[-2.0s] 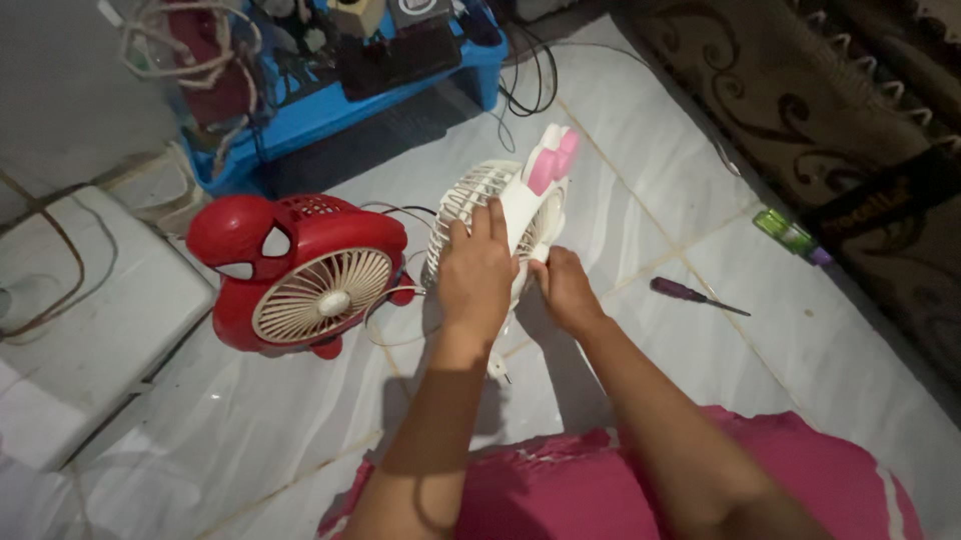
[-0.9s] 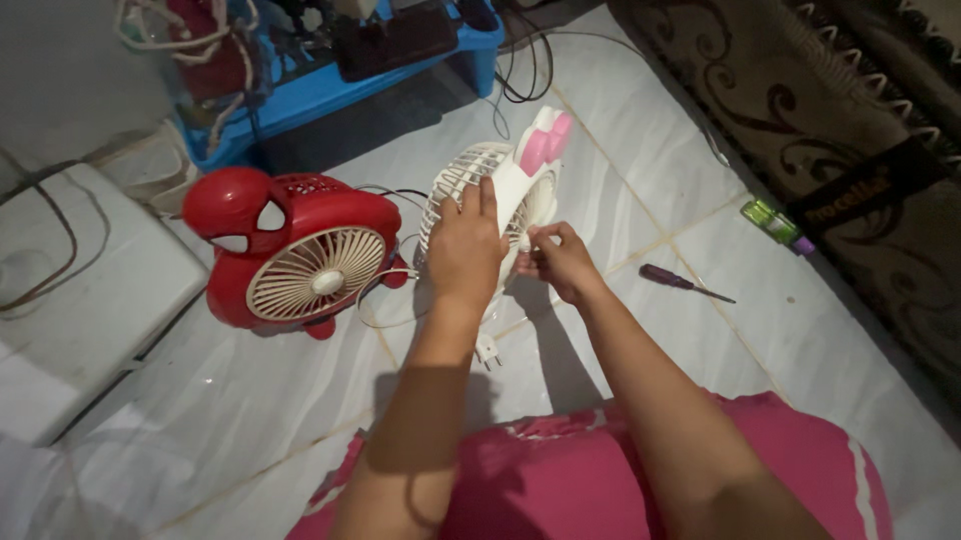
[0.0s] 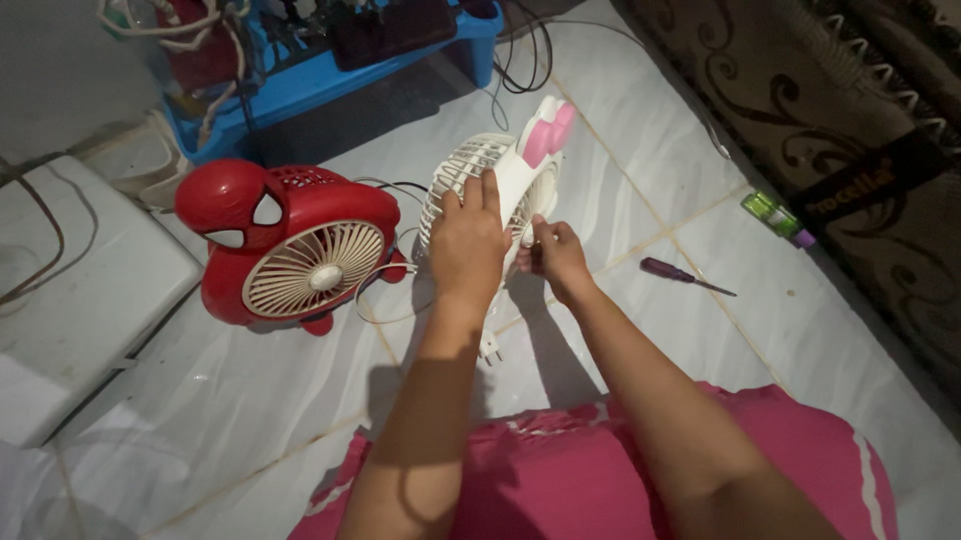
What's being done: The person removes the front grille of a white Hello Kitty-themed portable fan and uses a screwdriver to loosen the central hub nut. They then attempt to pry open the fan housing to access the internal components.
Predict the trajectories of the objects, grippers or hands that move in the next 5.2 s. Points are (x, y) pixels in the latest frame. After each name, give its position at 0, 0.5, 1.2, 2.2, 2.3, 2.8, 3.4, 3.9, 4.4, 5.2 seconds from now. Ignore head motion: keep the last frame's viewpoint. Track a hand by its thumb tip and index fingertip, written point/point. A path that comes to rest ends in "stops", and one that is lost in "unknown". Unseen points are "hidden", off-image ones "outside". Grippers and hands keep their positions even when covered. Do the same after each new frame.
small white hub cap: (530, 233) (529, 234) (612, 238) (651, 196) stops
left hand: (508, 234)/(486, 169) (506, 232)/(485, 167) (510, 233)/(484, 168) (505, 233)/(480, 170) (506, 232)/(479, 170) (501, 226)/(474, 172) (507, 226)/(486, 173) (472, 274)/(512, 169) (480, 269)/(514, 168) (487, 226)/(454, 174)
right hand: (538, 217)/(537, 236) (537, 223)/(529, 234) (611, 240)/(613, 232) (641, 202)/(663, 195) (605, 207)/(615, 204) (527, 257)/(526, 250) (518, 267)/(525, 247) (511, 278)/(520, 256) (511, 285)/(521, 270) (542, 203)/(577, 151)

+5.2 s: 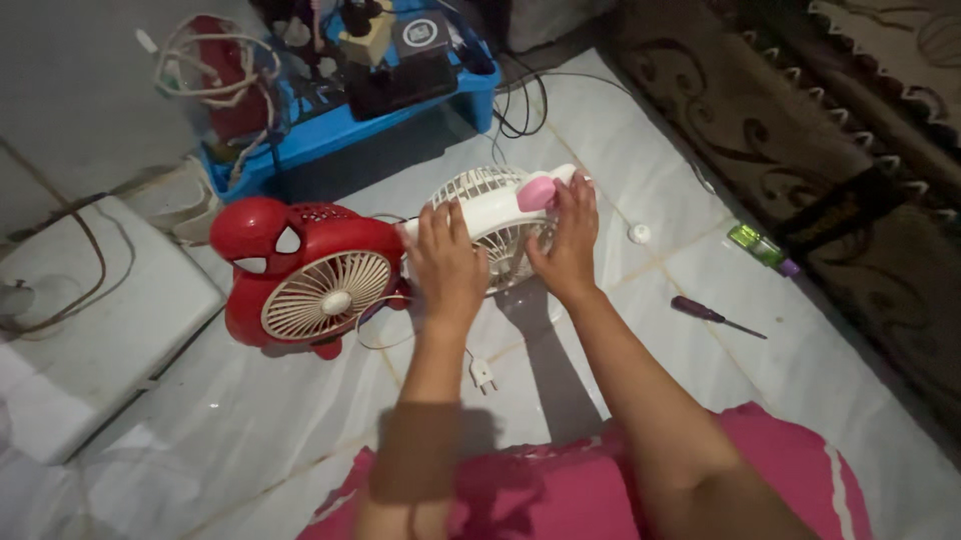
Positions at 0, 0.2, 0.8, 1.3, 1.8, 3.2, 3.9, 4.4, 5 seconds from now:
white Hello Kitty fan with pink bow: (495, 222) (494, 222) (490, 216) (491, 219) (490, 214) (495, 223) (496, 233) (500, 235) (502, 244)
left hand: (485, 252)/(455, 206) (473, 240)/(456, 203) (470, 234)/(454, 199) (484, 253)/(460, 197) (485, 271)/(489, 236) (491, 253)/(487, 253) (496, 240)/(483, 250) (483, 260)/(485, 255) (460, 252)/(440, 216)
right hand: (534, 231)/(563, 185) (531, 229)/(562, 180) (524, 214)/(558, 169) (532, 231)/(561, 179) (538, 241)/(539, 214) (546, 241)/(554, 220) (559, 223)/(559, 233) (555, 253)/(562, 255) (562, 258)/(566, 252)

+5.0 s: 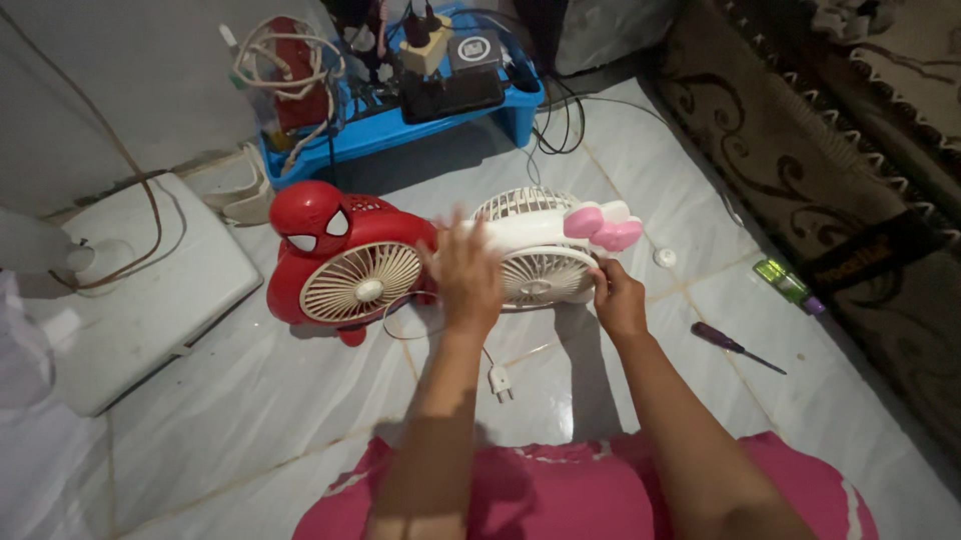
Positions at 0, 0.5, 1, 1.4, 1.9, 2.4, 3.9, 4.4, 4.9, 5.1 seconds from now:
white Hello Kitty fan with pink bow: (538, 247) (540, 242) (539, 242) (538, 238) (526, 258) (520, 256) (506, 264) (507, 271) (512, 259) (509, 258)
round white fan grille: (541, 279) (543, 276) (540, 277) (544, 282) (706, 258) (626, 200) (631, 190) stops
dark-handled screwdriver: (736, 347) (736, 347) (736, 347) (736, 347) (736, 347) (736, 347) (680, 271) (640, 317) (585, 316) (571, 301)
left hand: (496, 252)/(481, 215) (530, 230)/(531, 206) (526, 229)/(529, 208) (525, 228)/(527, 209) (509, 252)/(499, 230) (532, 258)/(507, 231) (470, 278)/(462, 256) (486, 297)/(466, 254) (535, 226)/(503, 188) (520, 214)/(484, 190)
right hand: (593, 268)/(597, 263) (597, 276)/(604, 280) (596, 275)/(604, 270) (601, 283)/(602, 277) (763, 268)/(760, 273) (650, 227)/(650, 233) (662, 285)/(680, 279) (647, 330)/(631, 316) (589, 316)/(583, 330) (567, 310)/(569, 311)

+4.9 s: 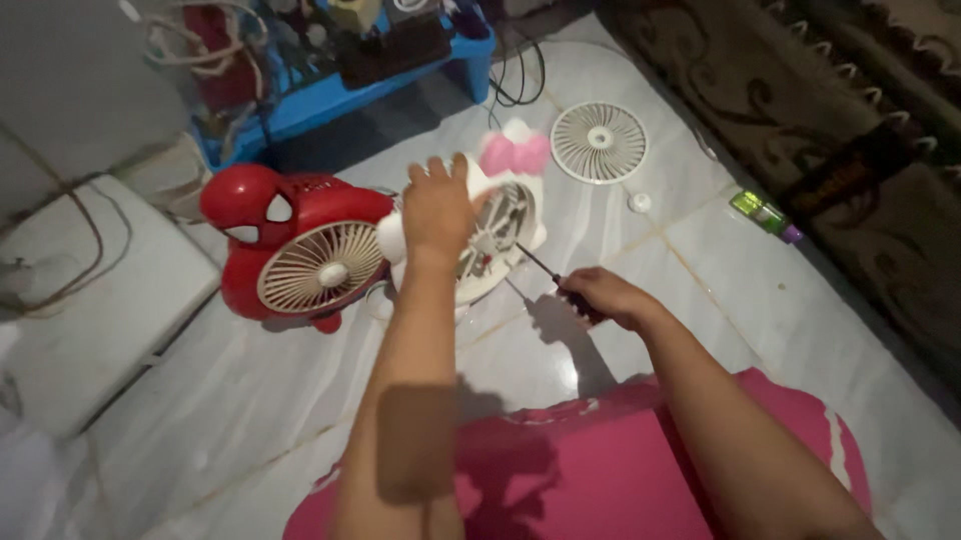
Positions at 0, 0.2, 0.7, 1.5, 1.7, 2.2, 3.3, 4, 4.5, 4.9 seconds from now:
white Hello Kitty fan with pink bow: (475, 229) (471, 228) (458, 230) (453, 228) (452, 228) (450, 229) (461, 245) (463, 246) (474, 246) (482, 244)
dark-handled screwdriver: (559, 280) (542, 268) (523, 268) (518, 263) (519, 265) (517, 262) (526, 273) (527, 274) (530, 273) (556, 274)
left hand: (495, 192)/(456, 155) (478, 181)/(437, 159) (469, 183)/(429, 159) (465, 183)/(425, 161) (464, 182)/(423, 160) (448, 189)/(412, 162) (434, 225)/(402, 194) (437, 229)/(405, 196) (464, 237)/(435, 195) (487, 239)/(451, 195)
right hand: (562, 280)/(558, 296) (539, 277)/(541, 277) (532, 268)/(517, 268) (530, 264)/(514, 264) (529, 260)/(511, 265) (526, 258)/(510, 266) (533, 282)/(523, 274) (532, 282)/(523, 275) (539, 294)/(533, 281) (554, 273)/(568, 287)

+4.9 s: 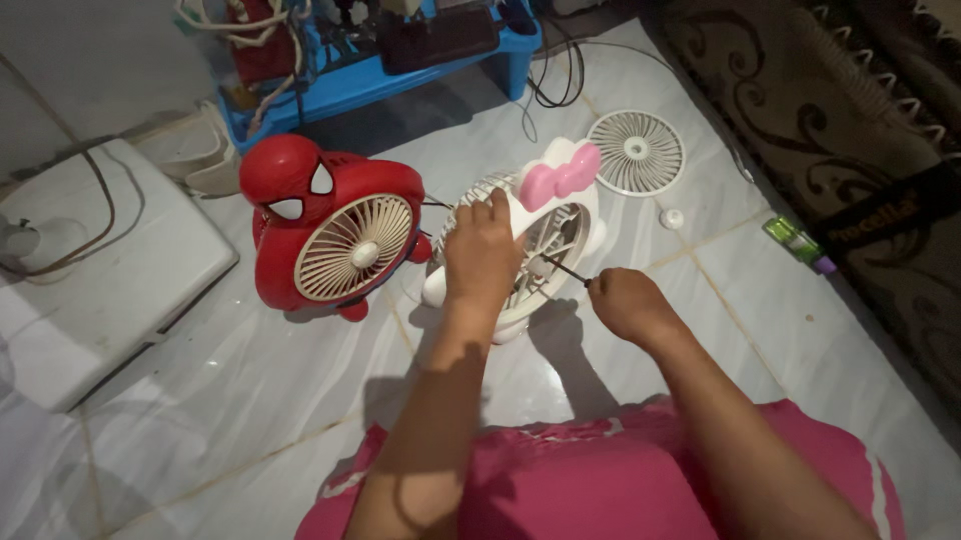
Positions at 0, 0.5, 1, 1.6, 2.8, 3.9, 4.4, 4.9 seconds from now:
dark-handled screwdriver: (587, 282) (587, 283) (591, 284) (597, 279) (594, 280) (592, 286) (593, 294) (606, 262)
right hand: (588, 281)/(599, 296) (588, 293)/(600, 287) (593, 294)/(604, 272) (613, 285)/(605, 276) (605, 285)/(619, 290) (612, 303)/(606, 288) (596, 311)/(605, 295) (584, 271)/(586, 280)

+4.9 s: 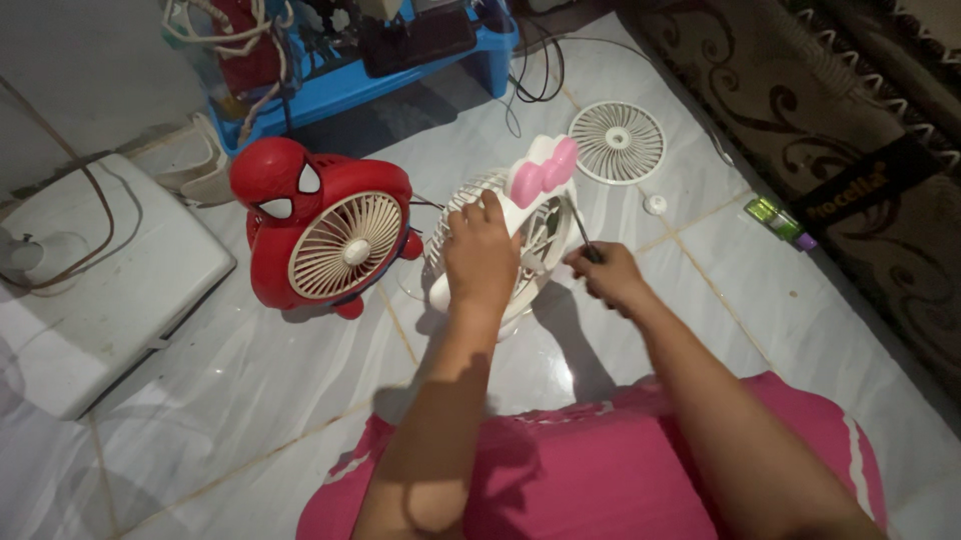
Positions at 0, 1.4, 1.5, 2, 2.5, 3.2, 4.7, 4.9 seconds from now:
white Hello Kitty fan with pink bow: (508, 237) (508, 237) (502, 243) (482, 255) stops
dark-handled screwdriver: (590, 249) (579, 257) (604, 257) (554, 286) stops
left hand: (521, 239)/(484, 192) (520, 242)/(484, 195) (504, 246)/(470, 200) (445, 254)/(412, 221) (452, 253)/(422, 218) stops
right hand: (569, 259)/(572, 267) (565, 254)/(568, 271) (595, 262)/(590, 260) (566, 292)/(563, 284) stops

